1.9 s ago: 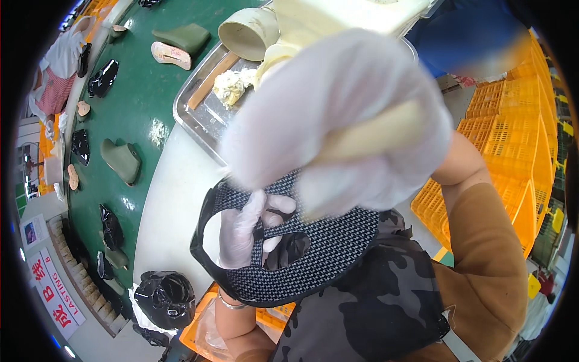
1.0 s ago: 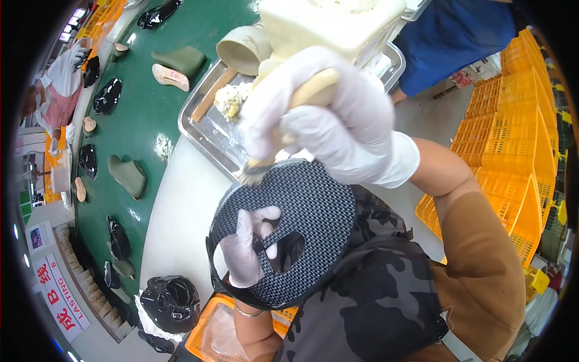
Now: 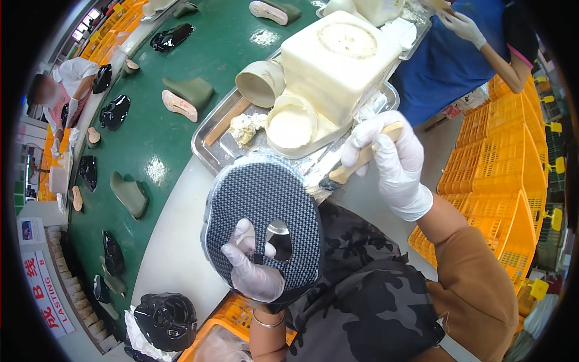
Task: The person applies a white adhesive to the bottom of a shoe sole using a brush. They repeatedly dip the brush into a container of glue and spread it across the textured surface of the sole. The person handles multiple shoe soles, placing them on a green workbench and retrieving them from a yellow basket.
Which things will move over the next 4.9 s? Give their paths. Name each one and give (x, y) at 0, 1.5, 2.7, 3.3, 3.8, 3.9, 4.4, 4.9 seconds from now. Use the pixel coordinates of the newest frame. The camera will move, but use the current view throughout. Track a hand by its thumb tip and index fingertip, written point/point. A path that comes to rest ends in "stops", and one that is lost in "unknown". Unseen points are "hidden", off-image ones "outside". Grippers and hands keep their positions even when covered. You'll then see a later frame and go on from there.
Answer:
wooden-handled glue brush: (355, 161) (281, 219) (286, 152) (311, 177) (314, 176) (325, 192) (269, 138) (300, 77)
glossy black shoe upper with mesh lining: (262, 228) (181, 223) (203, 262) (245, 271) (229, 270) (226, 270) (207, 223) (155, 191)
left hand: (220, 248)/(237, 225) (219, 237)/(180, 272) (204, 258)/(186, 219) (221, 261)/(201, 222) (217, 263)/(197, 223) (215, 260)/(197, 221) (222, 255)/(206, 235) (146, 213)/(144, 205)
right hand: (378, 132)/(364, 131) (284, 230)/(265, 211) (266, 163)/(265, 149) (293, 190)/(305, 173) (314, 168)/(312, 150) (337, 173)/(331, 153) (274, 133)/(274, 110) (297, 38)/(291, 39)

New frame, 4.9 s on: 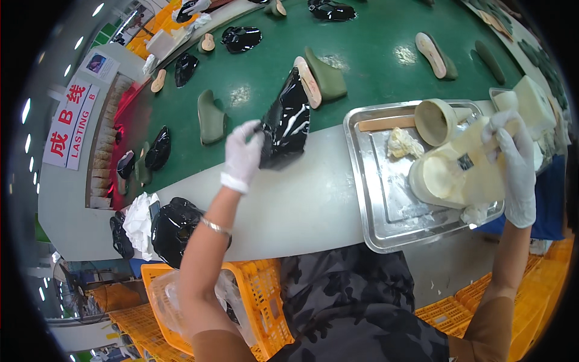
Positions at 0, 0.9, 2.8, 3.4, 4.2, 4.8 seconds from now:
wooden-handled glue brush: (481, 152) (485, 152) (462, 188) (463, 251) (468, 212) (480, 233)
glossy black shoe upper with mesh lining: (286, 125) (238, 120) stops
glossy black shoe upper with mesh lining: (179, 231) (179, 231) (294, 233) (367, 282) (370, 259) (358, 247)
left hand: (257, 134)/(260, 126) (174, 166)/(172, 156) (275, 242)/(282, 225) (364, 254)/(374, 255) (352, 257)/(366, 241) (346, 252)/(350, 227)
right hand: (499, 128)/(493, 123) (500, 132)/(495, 126) (471, 185)/(465, 181) (435, 225)/(443, 205) (470, 210)/(460, 203) (505, 238)/(494, 217)

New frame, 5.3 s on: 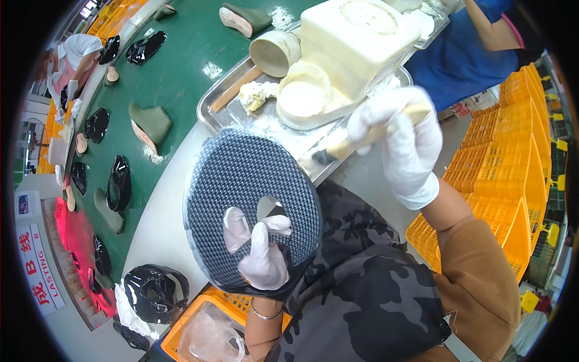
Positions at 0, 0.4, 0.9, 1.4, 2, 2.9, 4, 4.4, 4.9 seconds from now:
wooden-handled glue brush: (366, 136) (347, 134) (345, 139) (341, 140) (353, 172) (320, 43) (316, 49) (315, 41) (311, 39)
glossy black shoe upper with mesh lining: (253, 213) (245, 204) (239, 202) (237, 200) (228, 212) (176, 139) (136, 136) stops
left hand: (259, 229)/(234, 206) (248, 217)/(229, 202) (246, 210)/(247, 183) (245, 201)/(218, 187) (245, 198)/(231, 196) (180, 141)/(177, 129) (209, 179)/(198, 166) (208, 174)/(198, 163) (206, 179)/(194, 168)
right hand: (402, 114)/(377, 106) (355, 97)/(340, 97) (348, 108)/(342, 104) (344, 128)/(342, 113) (358, 166)/(347, 139) (311, 12)/(310, 15) (308, 20)/(309, 23) (304, 5)/(307, 13) (300, 4)/(302, 13)

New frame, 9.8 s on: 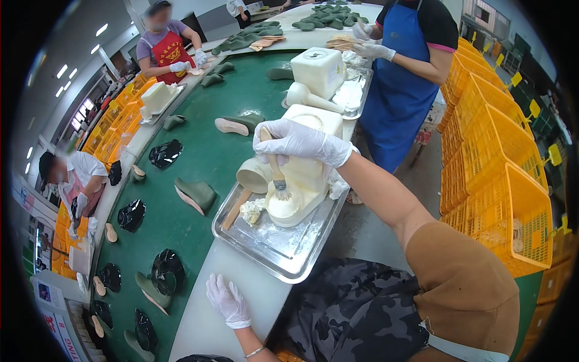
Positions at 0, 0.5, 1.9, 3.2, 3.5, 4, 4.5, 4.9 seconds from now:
wooden-handled glue brush: (274, 165) (274, 166) (276, 165) (288, 158) (290, 167) (288, 205) (275, 187) (284, 206)
glossy black shoe upper with mesh lining: (204, 358) (204, 358) hidden outside (209, 337) (232, 280) (278, 255) (285, 247)
left hand: (232, 284)/(220, 277) (230, 284)/(220, 277) (232, 285)/(221, 277) outside (226, 341)/(213, 333) (245, 308)/(241, 295) (279, 283)/(284, 267) (288, 282)/(292, 270)
right hand: (258, 147)/(263, 151) (257, 146)/(263, 150) (261, 152)/(265, 155) (278, 132)/(275, 135) (286, 144)/(282, 146) (292, 207)/(284, 202) (275, 186)/(267, 186) (275, 218)/(277, 211)

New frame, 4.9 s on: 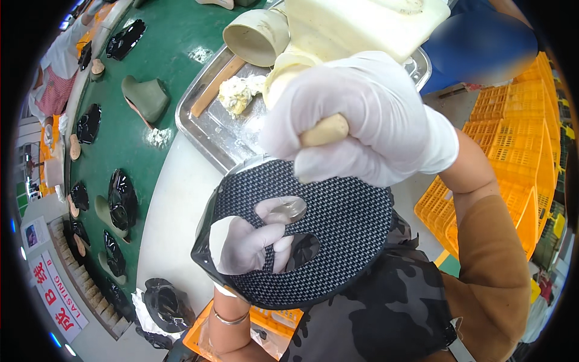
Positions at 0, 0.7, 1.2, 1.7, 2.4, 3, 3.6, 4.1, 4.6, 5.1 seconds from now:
wooden-handled glue brush: (317, 136) (358, 118) (384, 149) (352, 166) (314, 183) (344, 227) (315, 196) outside (309, 20) (308, 29)
glossy black shoe upper with mesh lining: (294, 233) (278, 229) (255, 220) (237, 216) (226, 227) (236, 241) (227, 254) (174, 180) (136, 93) (131, 115)
left hand: (277, 230)/(287, 214) (261, 237)/(261, 208) (253, 240)/(231, 210) (250, 242)/(220, 217) (244, 227)/(216, 214) (224, 236)/(198, 210) (221, 257)/(193, 232) (169, 200)/(141, 176) (127, 106)/(122, 98) (182, 196)/(168, 183)
right hand: (287, 165)/(296, 144) (354, 120)/(339, 112) (436, 133)/(386, 112) (399, 111)/(359, 113) (320, 157)/(309, 135) (335, 240)/(335, 187) (310, 208)/(310, 176) outside outside outside

